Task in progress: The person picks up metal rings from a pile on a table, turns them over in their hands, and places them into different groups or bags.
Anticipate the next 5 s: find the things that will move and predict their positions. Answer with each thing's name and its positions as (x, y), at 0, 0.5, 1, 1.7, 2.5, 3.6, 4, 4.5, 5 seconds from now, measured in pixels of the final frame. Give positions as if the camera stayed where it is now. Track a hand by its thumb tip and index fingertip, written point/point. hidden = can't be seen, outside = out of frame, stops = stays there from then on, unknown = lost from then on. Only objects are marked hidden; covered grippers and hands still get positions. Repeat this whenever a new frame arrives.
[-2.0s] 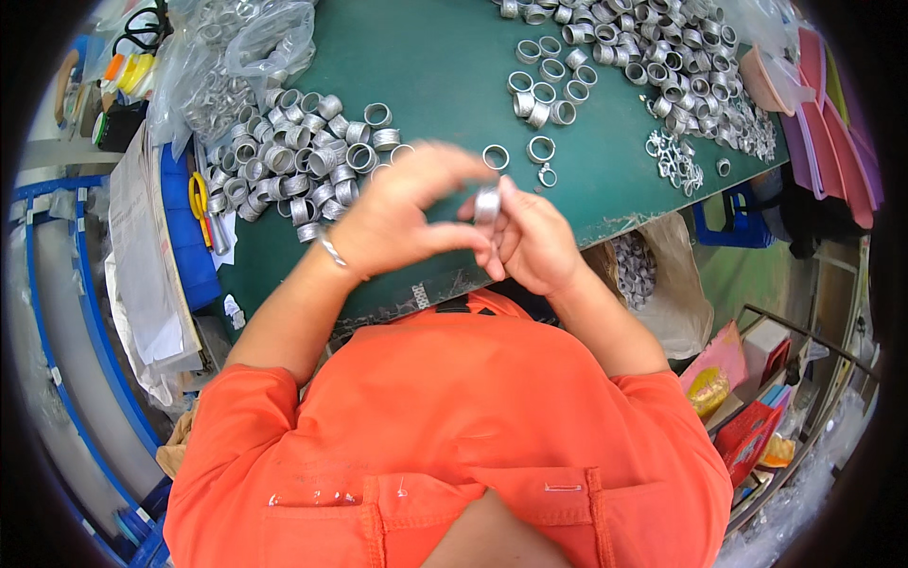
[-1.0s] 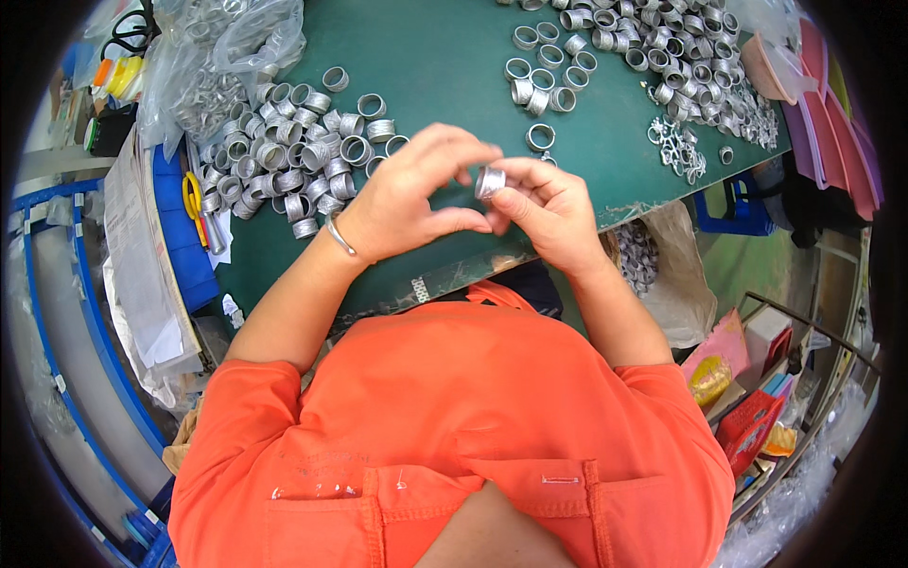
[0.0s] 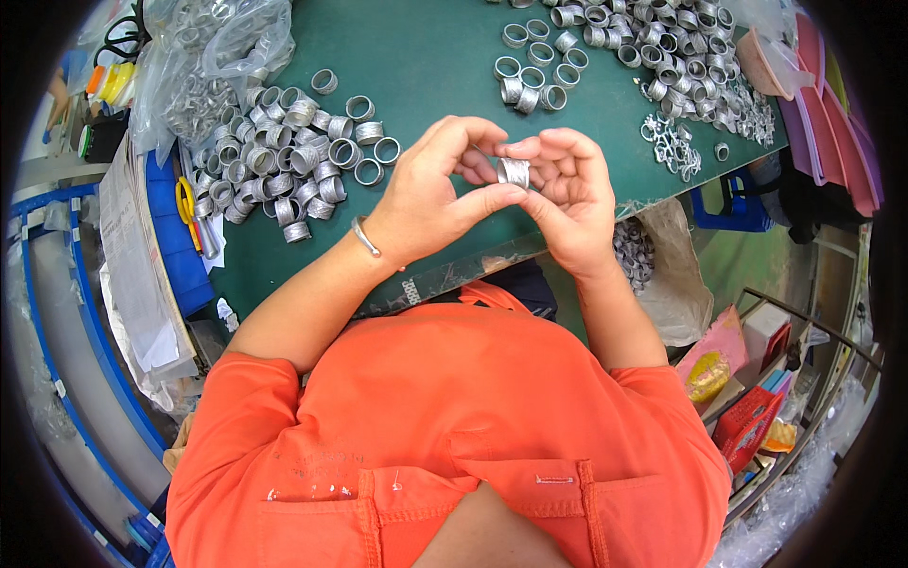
silver metal ring: (553, 98) (553, 98) (566, 127) hidden hidden hidden hidden hidden hidden
silver metal ring: hidden hidden hidden hidden hidden (535, 154) (639, 221) hidden hidden
silver metal ring: hidden hidden hidden hidden hidden (482, 144) (482, 144) (474, 142) (523, 168)
silver metal ring: hidden hidden (510, 156) (509, 162) (488, 170) stops
left hand: (509, 198)/(499, 132) (499, 99)/(496, 58) (514, 177)/(528, 126) (507, 180)/(533, 135) (518, 167)/(507, 108) (328, 104)/(338, 87) (447, 139)/(471, 113) (473, 163)/(469, 117) (476, 176)/(491, 137)
right hand: (518, 194)/(542, 130) (652, 231)/(656, 213) (551, 146)/(567, 106) (620, 148)/(620, 137) (548, 168)/(556, 136) (538, 173)/(549, 125) (636, 232)/(638, 212) (506, 178)/(514, 147) (524, 186)/(550, 129)

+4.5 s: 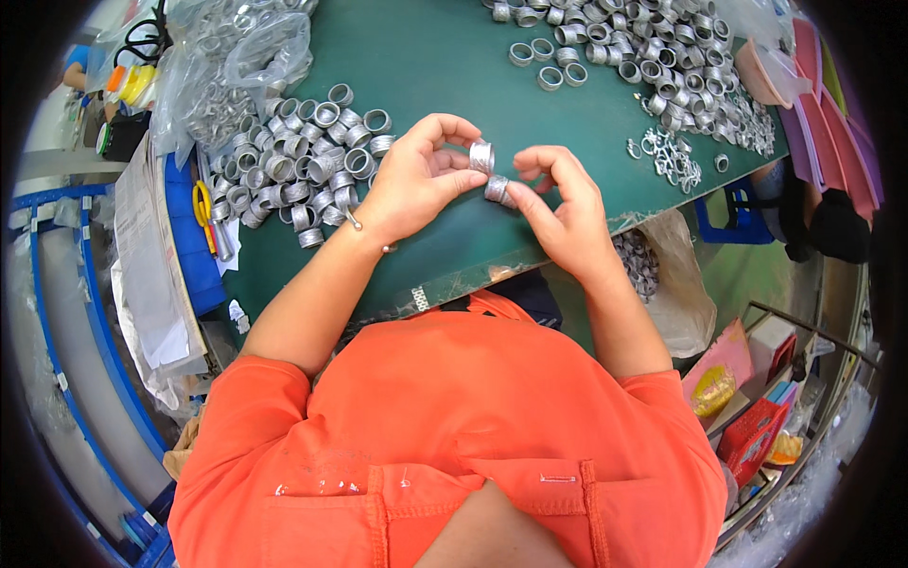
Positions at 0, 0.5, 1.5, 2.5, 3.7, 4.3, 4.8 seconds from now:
silver metal ring: (481, 156) (527, 180) hidden hidden hidden hidden hidden
silver metal ring: (511, 195) (520, 184) (535, 166) hidden hidden hidden hidden
silver metal ring: hidden hidden hidden hidden hidden (541, 156) (543, 187)
silver metal ring: hidden hidden hidden hidden (488, 157) (482, 176) (482, 178)
left hand: (480, 176)/(476, 132) (483, 189)/(498, 151) (328, 123)/(336, 92) (490, 198)/(492, 167) (465, 173)/(457, 135) (485, 193)/(487, 158) (503, 207)/(500, 167)
right hand: (511, 190)/(519, 161) (528, 197)/(552, 143) (534, 184)/(554, 151) (499, 198)/(506, 165) (486, 175)/(483, 147) (538, 175)/(549, 158) (558, 199)/(566, 161)

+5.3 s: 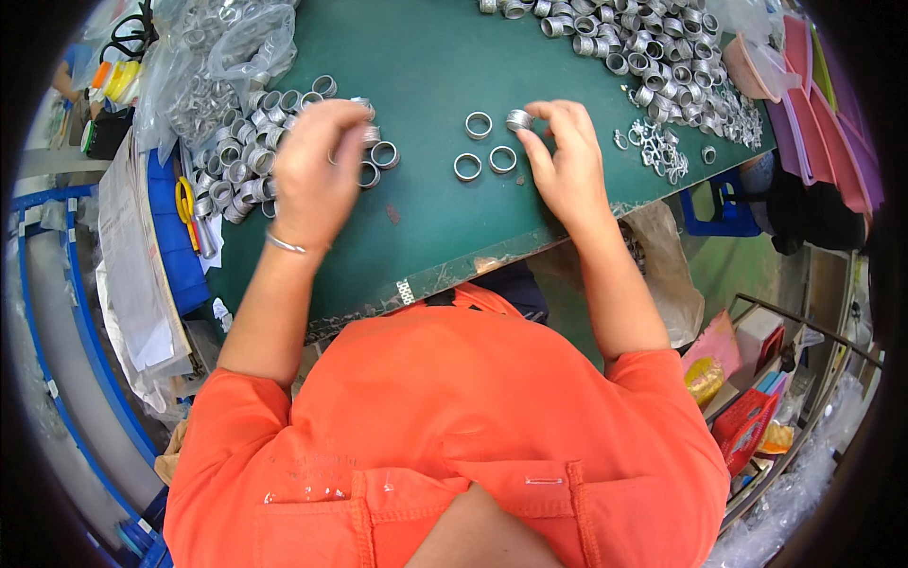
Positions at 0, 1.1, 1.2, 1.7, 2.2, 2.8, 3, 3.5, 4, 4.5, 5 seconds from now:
silver metal ring: (502, 159) (502, 159) (502, 159) (495, 179) hidden hidden hidden hidden hidden hidden hidden
silver metal ring: (478, 125) (478, 125) (478, 125) (478, 125) (482, 121) (490, 180) (411, 137) hidden hidden hidden hidden
left hand: (361, 129)/(362, 115) (464, 185)/(478, 147) (466, 189)/(482, 151) (481, 201)/(489, 155) (309, 133)/(304, 116) (505, 221)/(502, 158) (421, 154)/(411, 116) (312, 137)/(308, 116) (475, 203)/(488, 159) (326, 149)/(320, 121) outside
right hand: (529, 130)/(534, 115) (610, 211)/(604, 192) (529, 190)/(532, 144) (513, 183)/(517, 139) (490, 135)/(488, 128) (512, 169)/(506, 155) (494, 170)/(496, 164) (479, 193)/(490, 131) (499, 152)/(468, 152) (457, 1)/outside (495, 46)/(489, 9)

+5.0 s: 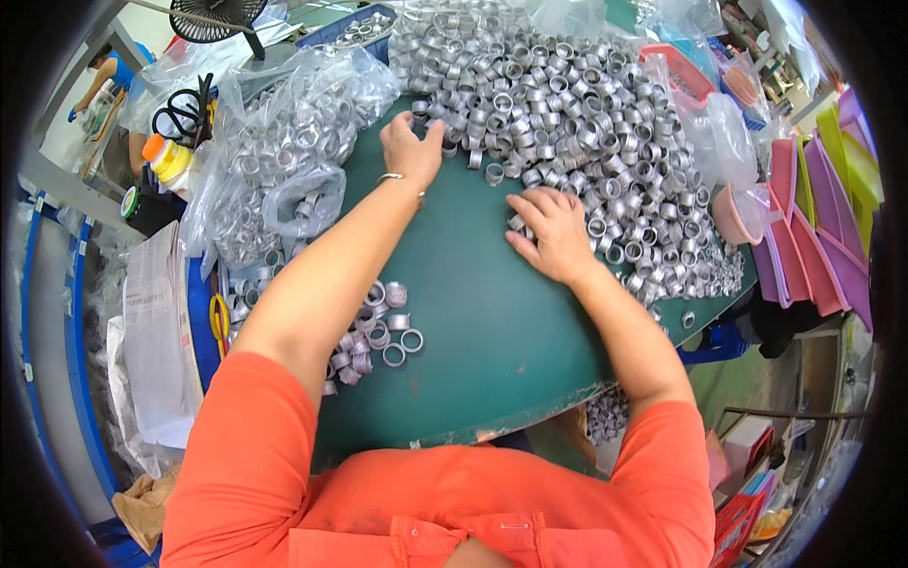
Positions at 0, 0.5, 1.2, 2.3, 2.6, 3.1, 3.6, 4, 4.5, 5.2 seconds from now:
bunch of silver metal rings: hidden (487, 141) (526, 238) (538, 316) stops
silver metal ring: hidden hidden hidden (473, 272) (473, 272) (451, 266) hidden hidden hidden hidden
silver metal ring: hidden hidden hidden (591, 296) (591, 296) (586, 285) (581, 275) hidden hidden hidden
left hand: (438, 122)/(405, 113) (465, 105)/(436, 105) (514, 195)/(504, 191) (428, 207)/(412, 170) (344, 190)/(352, 181) (441, 209)/(440, 189) (489, 292)/(480, 261) (493, 288)/(482, 261) (504, 318)/(484, 276) (537, 370)/(552, 330)
right hand: (514, 235)/(514, 201) (502, 213)/(530, 161) (507, 269)/(534, 221) (498, 363)/(521, 321) (524, 348)/(542, 319) (554, 307)/(560, 292) (575, 275)/(579, 261) (548, 270)/(555, 264) (546, 269)/(552, 264) (628, 389)/(630, 380)

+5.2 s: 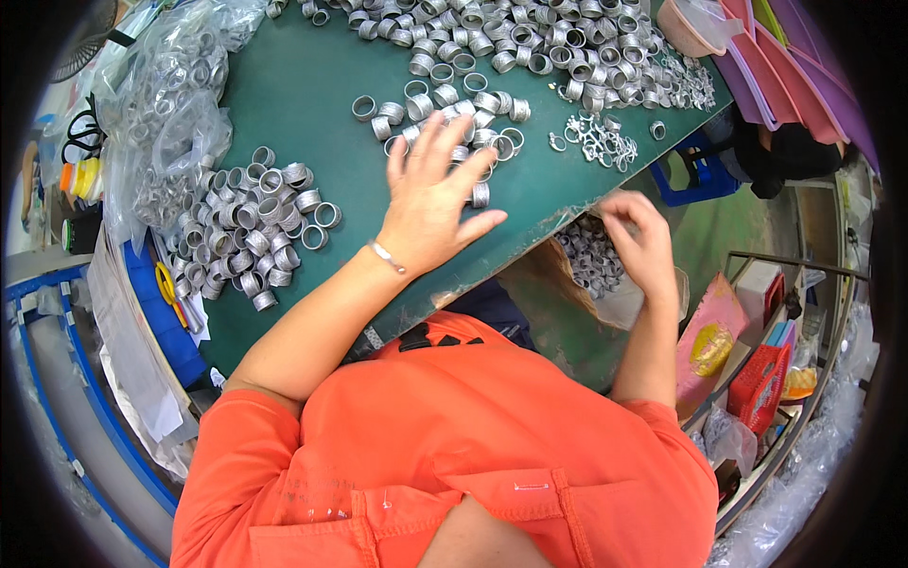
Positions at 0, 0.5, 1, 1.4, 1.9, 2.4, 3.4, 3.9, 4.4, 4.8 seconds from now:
silver metal ring: hidden hidden (500, 146) (488, 197) hidden hidden hidden hidden hidden hidden
silver metal ring: hidden hidden hidden (508, 139) (514, 148) (493, 200) (495, 226) (478, 234) (447, 231) (441, 233)
left hand: (485, 210)/(484, 156) (470, 219)/(475, 196) (453, 219)/(455, 206) (463, 225)/(458, 198) (449, 222)/(453, 202) (489, 224)/(476, 170) (452, 224)/(451, 193) (454, 227)/(462, 219) (454, 250)/(441, 202) (447, 251)/(422, 190)
right hand: (607, 216)/(606, 204) (590, 181)/(602, 180) (503, 165)/(508, 132) (485, 216)/(492, 185) (516, 166)/(527, 148) (509, 216)/(530, 173) (505, 243)/(516, 188) (488, 259)/(512, 206) (491, 248)/(495, 218) (454, 255)/(467, 214)

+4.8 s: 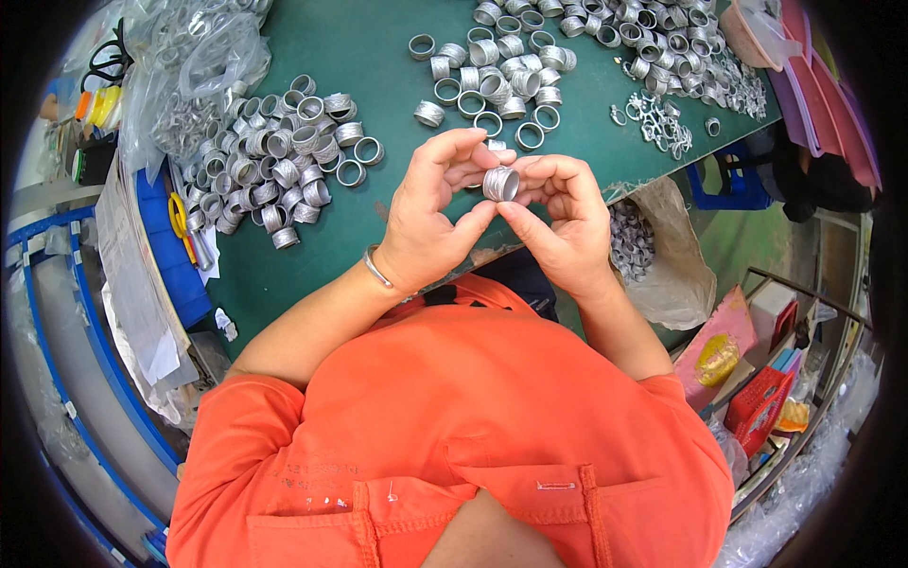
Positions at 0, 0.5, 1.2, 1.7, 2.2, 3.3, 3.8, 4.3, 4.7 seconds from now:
silver metal ring: (499, 183) (381, 140) hidden hidden hidden hidden hidden hidden hidden
silver metal ring: (525, 171) (523, 171) (452, 157) (450, 186) hidden hidden hidden hidden hidden
silver metal ring: hidden hidden (303, 152) (420, 226) (372, 206) hidden hidden hidden hidden
silver metal ring: hidden (470, 173) (470, 173) (470, 173) (470, 173) (470, 173) (470, 173) (483, 188) (479, 192)
left hand: (498, 206)/(483, 136) (386, 161)/(377, 139) (311, 166)/(301, 161) (415, 229)/(415, 193) (353, 216)/(369, 195) (429, 207)/(448, 179) (360, 167)/(358, 153) (486, 211)/(467, 155) (478, 215)/(456, 160)
right hand: (506, 211)/(525, 169) (529, 183)/(533, 169) (441, 152)/(430, 148) (455, 177)/(444, 160) (552, 169)/(553, 159) (489, 165)/(500, 141) (514, 162)/(523, 142) (501, 196)/(502, 177) (499, 210)/(487, 193)

